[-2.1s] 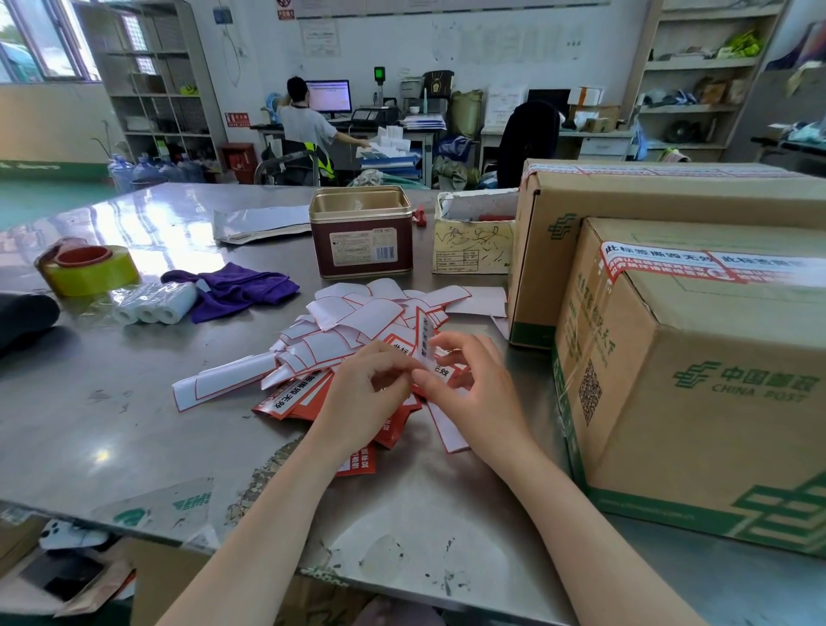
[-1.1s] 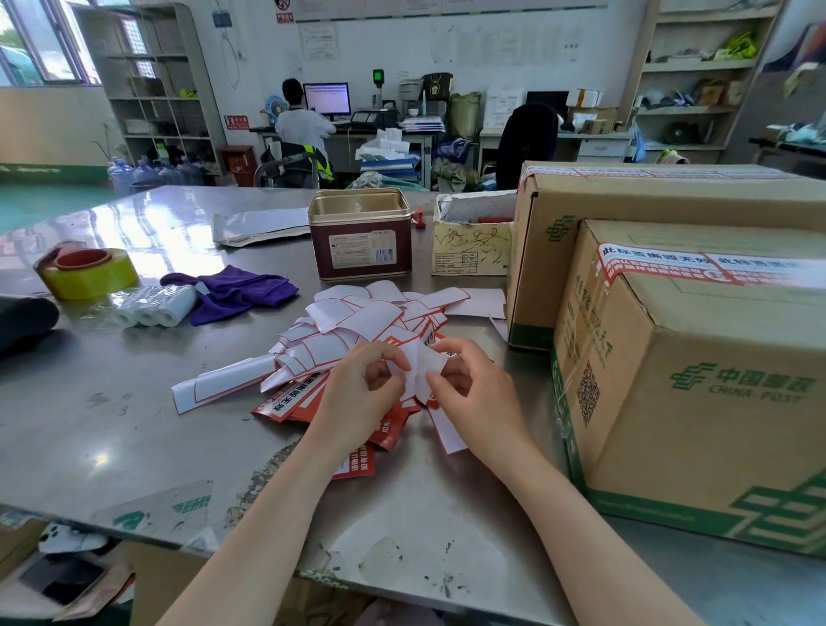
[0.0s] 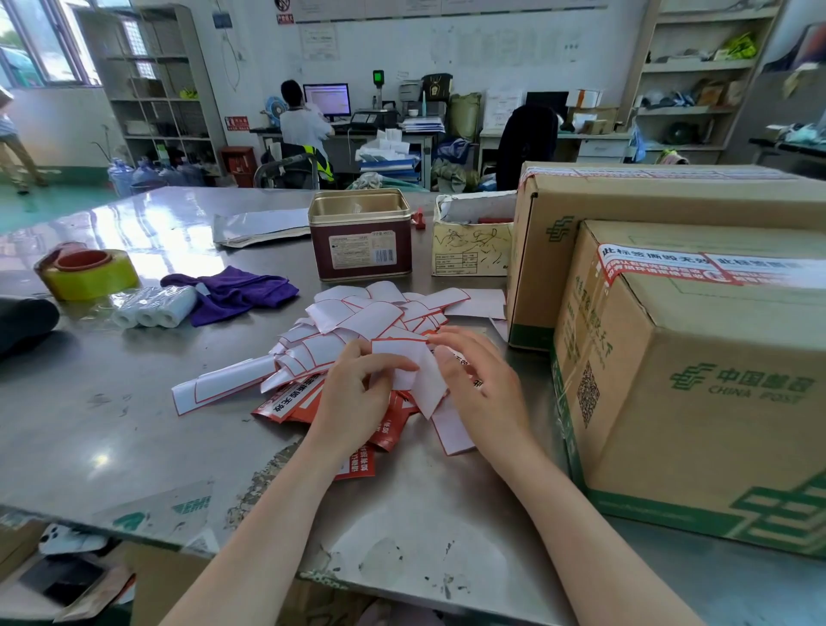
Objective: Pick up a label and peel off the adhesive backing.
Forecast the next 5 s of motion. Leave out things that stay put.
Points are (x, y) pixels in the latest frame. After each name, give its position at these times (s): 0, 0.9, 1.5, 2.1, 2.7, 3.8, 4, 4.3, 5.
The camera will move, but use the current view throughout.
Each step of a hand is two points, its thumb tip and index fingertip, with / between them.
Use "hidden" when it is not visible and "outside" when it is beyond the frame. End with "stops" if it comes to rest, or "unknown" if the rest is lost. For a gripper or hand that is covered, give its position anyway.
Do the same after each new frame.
red and white seal label: (432, 379) (420, 386) (435, 355) (452, 352) (449, 355) (422, 357) (429, 340) (438, 364) (425, 371)
white label backing paper: (398, 360) (393, 356) (386, 353) (324, 309) (328, 315) stops
left hand: (382, 368)/(418, 365) (375, 357)/(403, 355) (366, 348)/(390, 340) (352, 341)/(322, 311) (355, 352)/(326, 304) (382, 330)/(396, 340) (370, 326)/(396, 334) (390, 334)/(408, 349) (383, 343)/(384, 366)
right hand: (438, 344)/(427, 336) (436, 370)/(417, 360) (456, 340)/(455, 321) (481, 337)/(493, 313) (476, 339)/(473, 337) (474, 326)/(472, 324) (490, 315)/(468, 320) (470, 328)/(471, 332) (461, 336)/(458, 339)

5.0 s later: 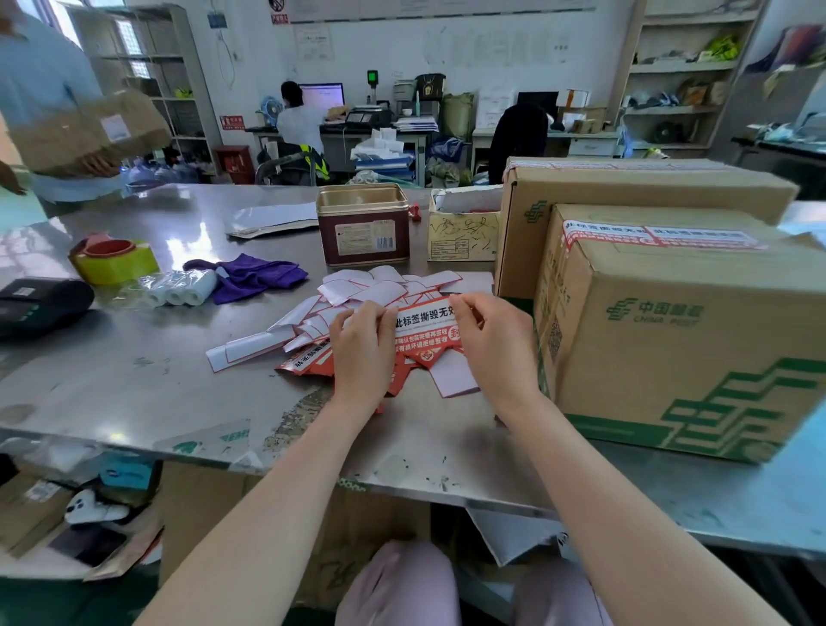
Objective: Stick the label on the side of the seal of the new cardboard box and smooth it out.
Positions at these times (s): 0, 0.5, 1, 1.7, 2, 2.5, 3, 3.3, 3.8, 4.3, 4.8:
red and white seal label: (425, 327) (455, 289) (680, 195) (811, 211) (800, 216) (800, 225) (804, 231) (813, 230) (802, 233) (806, 235) (817, 239)
left hand: (389, 305)/(390, 325) (414, 263)/(412, 295) (621, 148)/(603, 184) (760, 164)/(732, 198) (733, 165)/(724, 208) (752, 205)/(740, 211) (783, 218)/(771, 220) (788, 225)/(780, 227) (733, 186)/(766, 173) (769, 181)/(820, 130) (786, 220)/(824, 231)
right hand: (453, 295)/(452, 300) (493, 241)/(496, 271) (775, 133)/(749, 195) outside outside outside outside outside outside outside outside

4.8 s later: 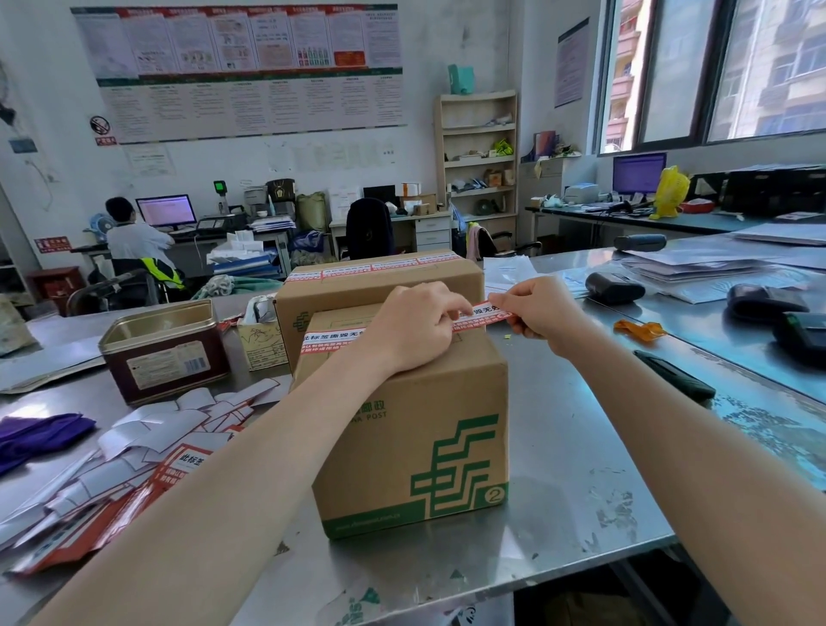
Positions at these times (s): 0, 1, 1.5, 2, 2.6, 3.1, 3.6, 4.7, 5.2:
left hand: (441, 310)/(473, 312) (453, 320)/(483, 305) (462, 321)/(487, 321) (466, 322)/(479, 317) (463, 320)/(468, 320) stops
right hand: (488, 295)/(494, 313) (491, 310)/(491, 330) (485, 322)/(489, 340) (501, 339)/(486, 352) (472, 312)/(459, 333) (473, 321)/(458, 334) (473, 327)/(459, 344) (470, 323)/(455, 346) (469, 330)/(460, 330)

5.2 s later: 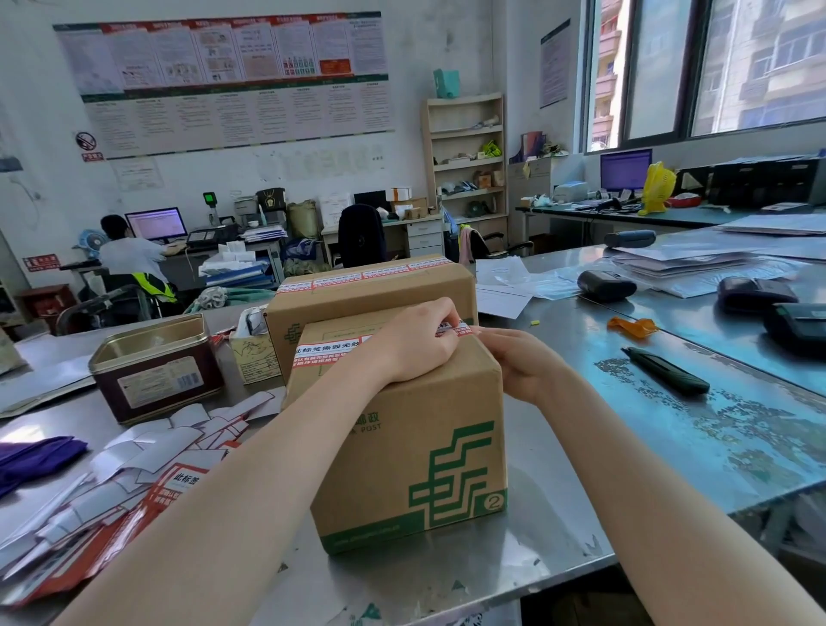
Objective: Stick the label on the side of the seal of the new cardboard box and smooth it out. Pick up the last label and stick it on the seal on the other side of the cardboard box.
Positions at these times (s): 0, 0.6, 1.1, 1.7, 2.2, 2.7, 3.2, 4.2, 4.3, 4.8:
red and white seal label: (463, 329) (463, 328) (461, 329) (457, 327) (452, 328) (454, 328) (443, 330) stops
left hand: (455, 327)/(463, 327) (456, 328)/(461, 326) (451, 327)/(460, 326) (428, 322)/(438, 329) (423, 323)/(441, 319) (417, 321)/(436, 331) (382, 330)/(404, 338) (277, 229)/(285, 242) (262, 199)/(270, 218) (215, 94)/(225, 121)
right hand: (462, 335)/(453, 336) (461, 331)/(450, 338) (458, 311)/(445, 339) (458, 347)/(451, 355) (464, 348)/(456, 342) (510, 368)/(473, 349) (451, 334)/(444, 348) (339, 226)/(339, 238) (319, 195)/(325, 208) (261, 79)/(267, 104)

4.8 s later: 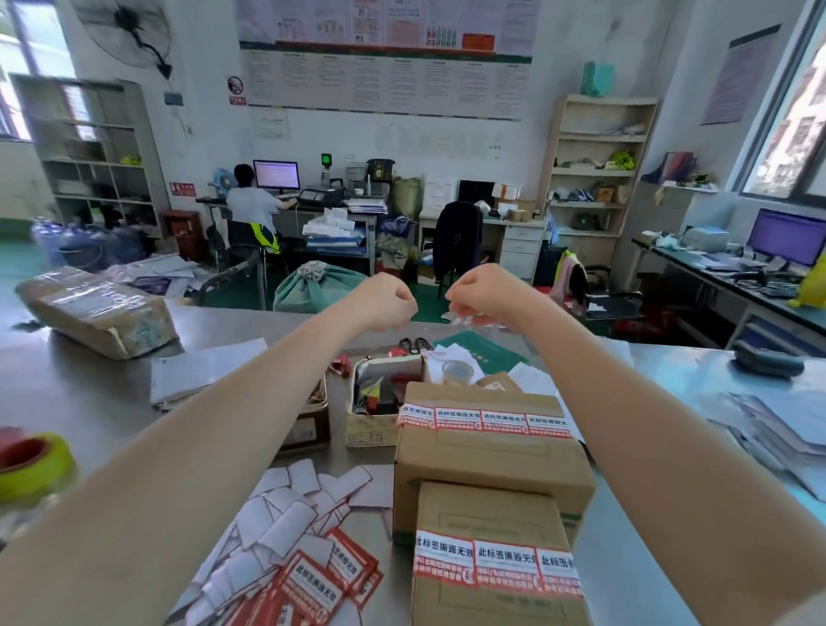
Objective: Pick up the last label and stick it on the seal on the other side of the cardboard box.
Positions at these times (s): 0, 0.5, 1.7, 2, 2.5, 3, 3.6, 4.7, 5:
left hand: (411, 302)/(411, 318) (399, 407)/(402, 420) (418, 411)/(419, 420) (407, 402)/(425, 417) (406, 405)/(413, 417) (509, 406)/(515, 384) (548, 422)/(552, 404) (522, 420)/(518, 401) (450, 417)/(441, 398)
right hand: (455, 294)/(450, 304) (424, 391)/(414, 399) (426, 414)/(413, 402) (434, 406)/(435, 392) (435, 410)/(436, 396) (551, 410)/(545, 397) (564, 437)/(558, 428) (539, 428)/(528, 418) (520, 425)/(532, 408)

